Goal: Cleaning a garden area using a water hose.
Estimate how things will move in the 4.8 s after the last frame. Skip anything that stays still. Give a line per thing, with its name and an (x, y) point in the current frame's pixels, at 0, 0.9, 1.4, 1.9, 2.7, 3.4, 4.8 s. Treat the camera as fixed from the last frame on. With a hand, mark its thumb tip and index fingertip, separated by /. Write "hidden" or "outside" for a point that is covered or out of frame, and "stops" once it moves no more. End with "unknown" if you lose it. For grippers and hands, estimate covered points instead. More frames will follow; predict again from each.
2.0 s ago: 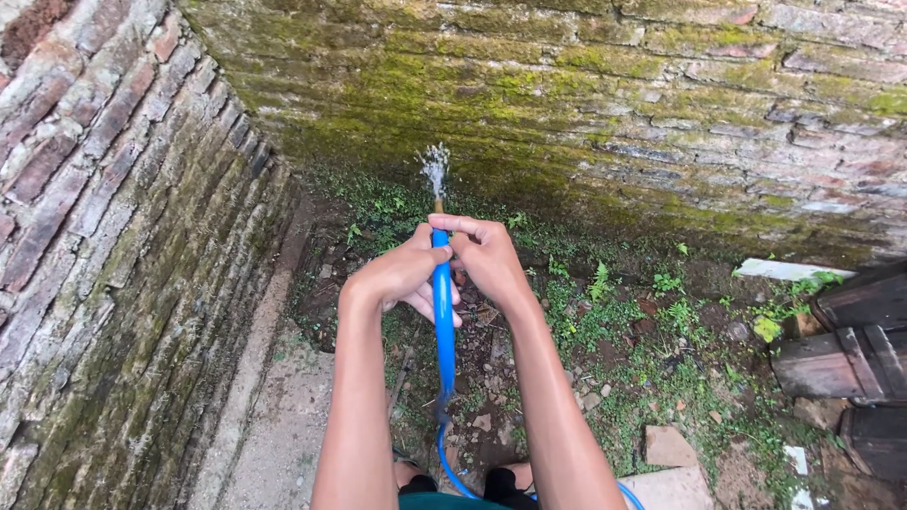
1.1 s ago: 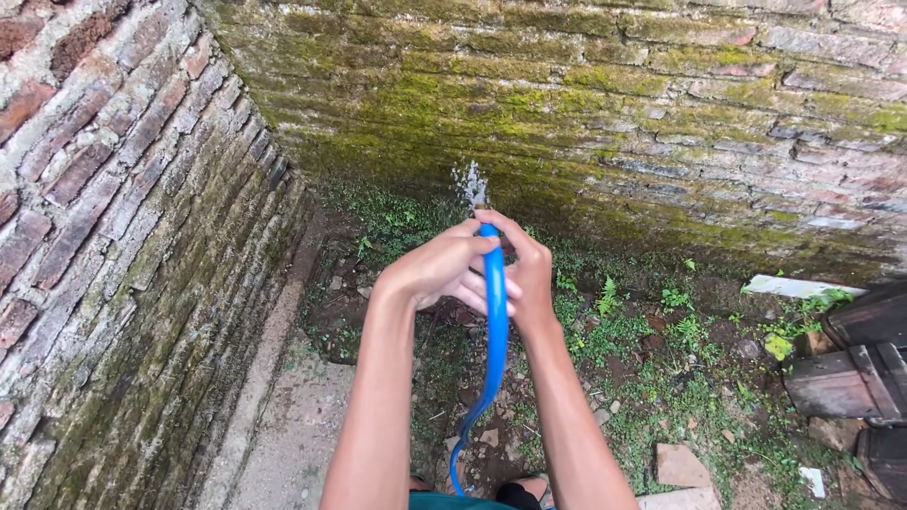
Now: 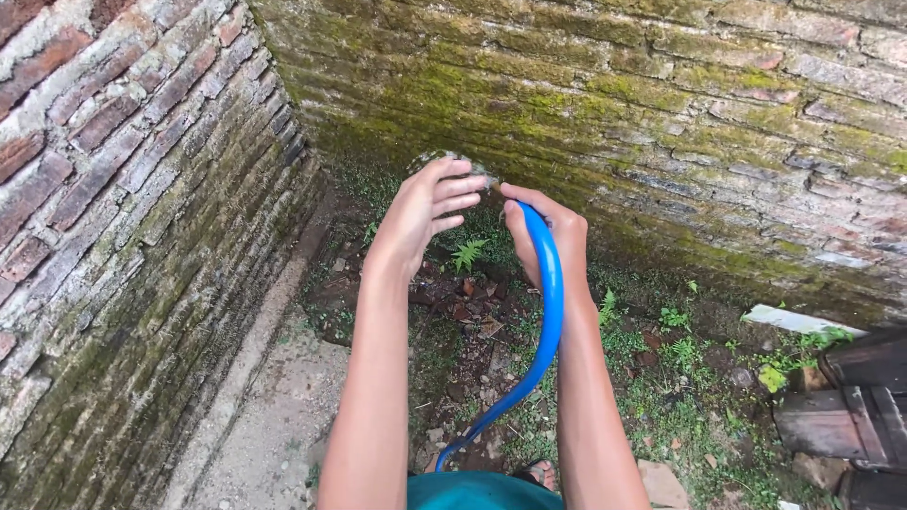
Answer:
blue garden hose: (553, 312) (501, 325) (490, 328) (509, 338) (611, 368) (529, 313) (596, 328)
left hand: (445, 160)/(469, 167) (467, 151)/(481, 179) (453, 153)/(468, 174) (502, 169)/(511, 188) (532, 176)/(560, 191) (480, 161)/(504, 175) (559, 172)/(583, 188)
right hand: (511, 204)/(507, 188) (469, 232)/(483, 212) (460, 238)/(470, 216) (510, 251)/(508, 225) (583, 264)/(585, 240) (499, 222)/(503, 200) (572, 233)/(579, 215)

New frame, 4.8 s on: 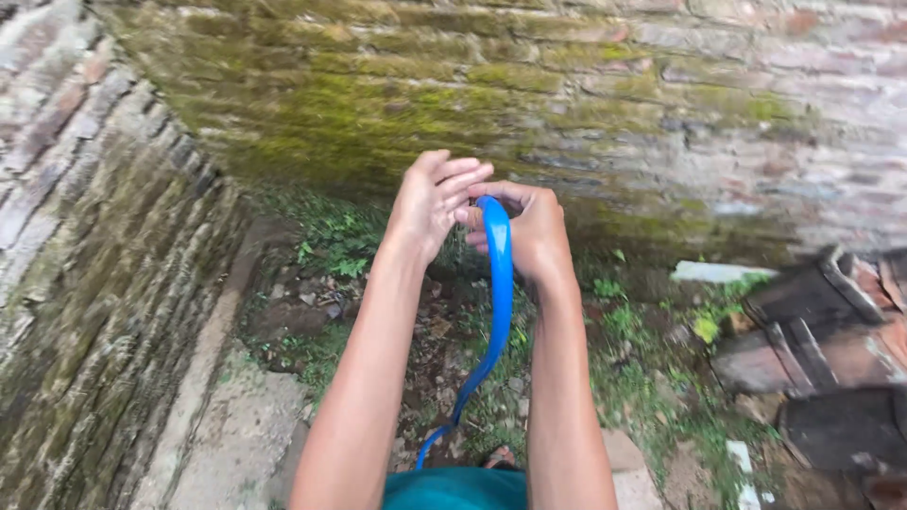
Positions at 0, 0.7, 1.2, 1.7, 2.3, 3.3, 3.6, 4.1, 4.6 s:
blue garden hose: (502, 305) (405, 309) (395, 285) (436, 295) (487, 343) (564, 336) (538, 317) (439, 317) (314, 338)
left hand: (446, 158)/(476, 171) (239, 151)/(256, 91) (332, 130)/(362, 127) (399, 159)/(418, 192) (493, 225)/(494, 255) (566, 204)/(556, 238) (540, 146)/(564, 153) (404, 150)/(430, 183) (284, 166)/(308, 196)
right hand: (462, 216)/(469, 197) (316, 244)/(336, 226) (347, 182)/(363, 170) (403, 193)/(410, 179) (488, 234)/(487, 225) (607, 191)/(572, 232) (545, 187)/(523, 212) (405, 179)/(407, 197) (285, 198)/(278, 220)

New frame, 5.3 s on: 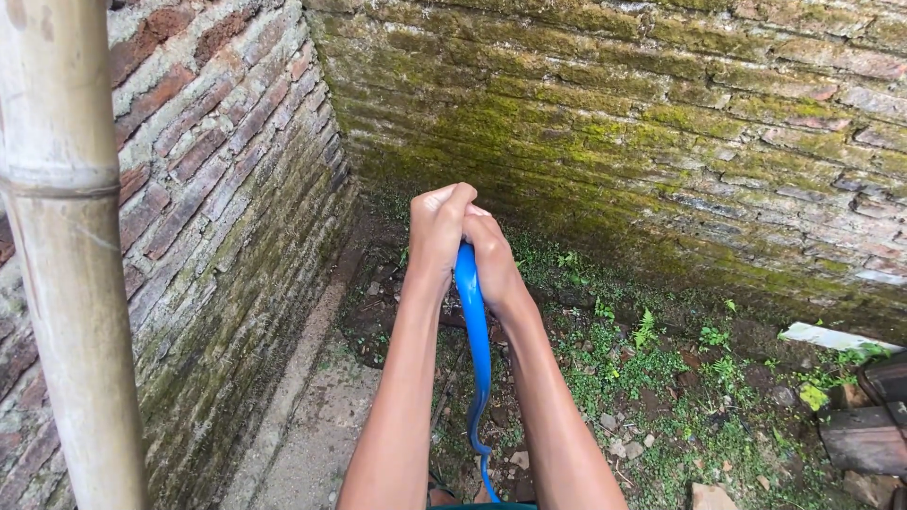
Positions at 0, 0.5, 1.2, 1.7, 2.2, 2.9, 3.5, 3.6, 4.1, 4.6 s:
blue garden hose: (479, 340) (546, 335) (651, 354) (734, 399) (786, 447) (764, 420) (742, 403) (738, 402) (721, 365) (708, 351)
left hand: (471, 192)/(476, 216) (536, 190)/(534, 214) (660, 200)/(655, 224) (796, 240)/(786, 263) (880, 294)/(867, 320) (845, 275)/(833, 296) (793, 258)/(787, 276) (788, 251)/(782, 270) (748, 211)/(743, 230) (722, 183)/(717, 202)
right hand: (463, 215)/(448, 232) (531, 219)/(516, 232) (657, 225)/(638, 253) (778, 265)/(755, 294) (863, 315)/(822, 340) (834, 293)/(795, 315) (783, 275)/(755, 299) (778, 271)/(750, 296) (739, 231)/(718, 264) (717, 207)/(694, 249)

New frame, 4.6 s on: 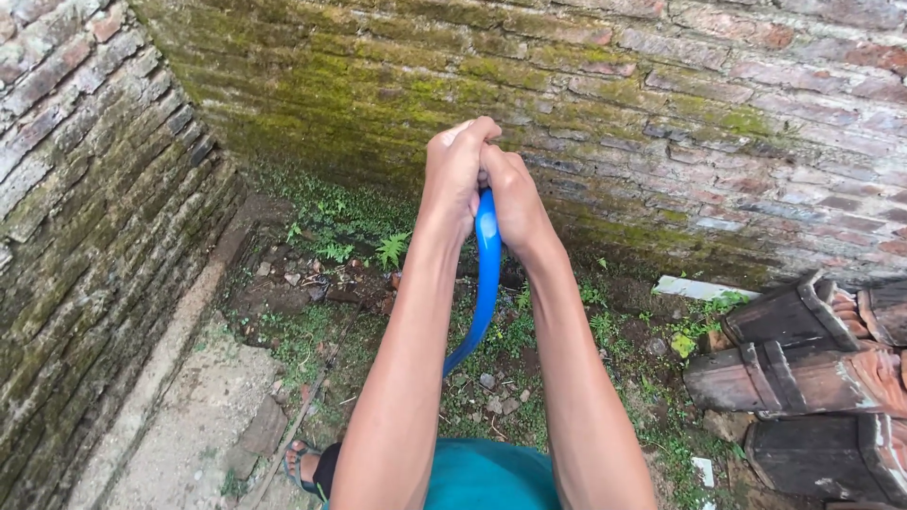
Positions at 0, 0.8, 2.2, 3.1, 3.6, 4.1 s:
blue garden hose: (488, 290) (482, 311) (440, 337) (449, 333) (476, 341) (547, 414)
left hand: (493, 120)/(486, 140) (492, 142)/(491, 157) (415, 104)/(475, 152) (425, 141)/(475, 177) (485, 197)/(512, 223) (523, 177)/(557, 192)
right hand: (483, 144)/(470, 189) (482, 161)/(465, 201) (472, 182)/(453, 234) (480, 198)/(459, 244) (524, 207)/(500, 249) (655, 280)/(620, 308)

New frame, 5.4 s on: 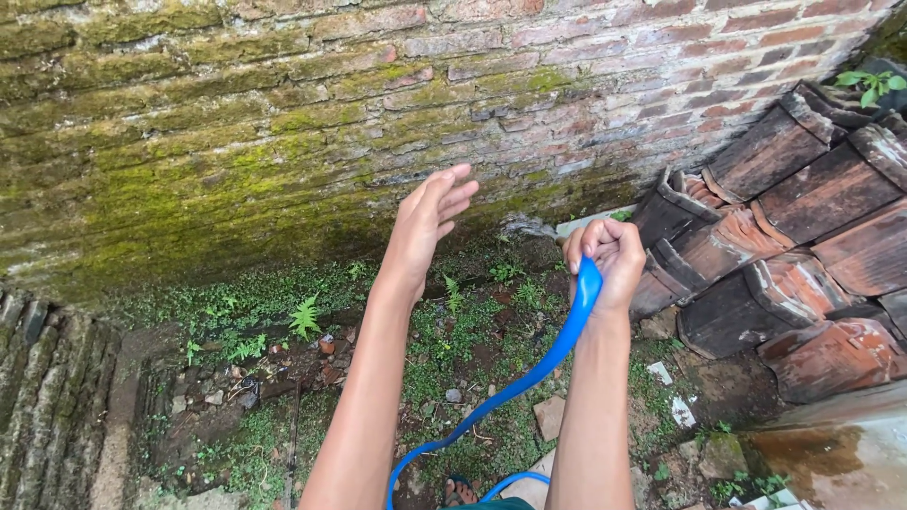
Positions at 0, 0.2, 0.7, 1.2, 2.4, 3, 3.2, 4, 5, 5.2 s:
blue garden hose: (553, 360) (538, 359) (542, 364) (569, 388) (583, 401) (555, 392) (569, 397) (526, 339) (378, 362) (370, 364)
left hand: (446, 171)/(468, 163) (453, 185)/(467, 176) (460, 191)/(479, 188) (498, 205)/(521, 214) (519, 209)/(541, 223) (539, 216)/(562, 230) (541, 218)/(562, 233) (333, 193)/(371, 187) (212, 204)/(267, 194) (226, 211)/(275, 208)
right hand: (615, 219)/(597, 249) (609, 222)/(588, 248) (609, 230)/(589, 261) (645, 263)/(623, 288) (646, 275)/(627, 307) (599, 257)/(582, 292) (632, 268)/(618, 301) (570, 198)/(566, 229) (335, 212)/(343, 251) (322, 215)/(333, 259)

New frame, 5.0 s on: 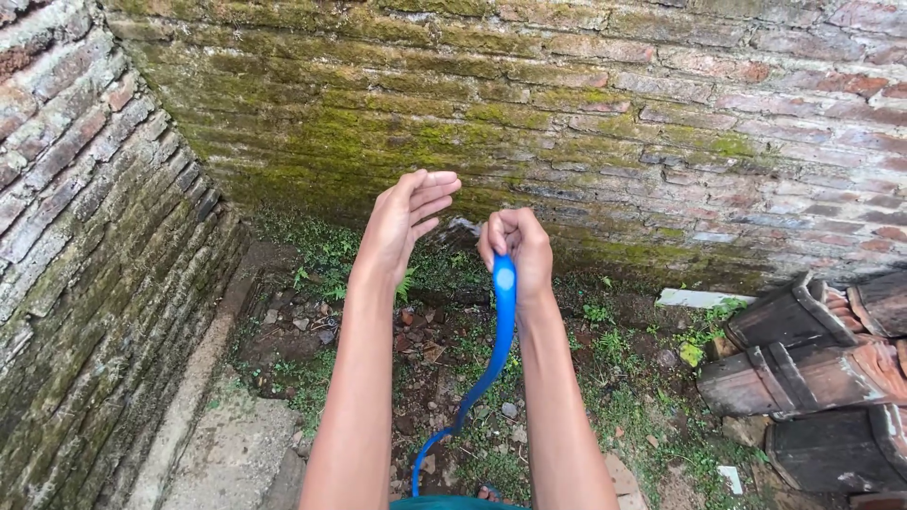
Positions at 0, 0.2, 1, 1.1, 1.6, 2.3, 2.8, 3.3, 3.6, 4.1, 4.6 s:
blue garden hose: (500, 351) (495, 350) (410, 345) (391, 342) (346, 349) (335, 357) (331, 360) (406, 401) (471, 454) outside outside
left hand: (418, 170)/(452, 175) (424, 178)/(451, 189) (380, 204)/(395, 249) (361, 187)/(380, 248) (328, 205)/(340, 249) (324, 216)/(307, 261) (326, 224)/(314, 269) (460, 273)/(445, 307) (565, 342)/(531, 367) outside outside
right hand: (511, 208)/(505, 244) (501, 207)/(496, 247) (389, 205)/(388, 248) (365, 204)/(368, 248) (323, 207)/(320, 245) (305, 217)/(299, 245) (317, 226)/(302, 246) (448, 271)/(431, 290) (544, 329)/(522, 345) (716, 506)/(682, 508) outside

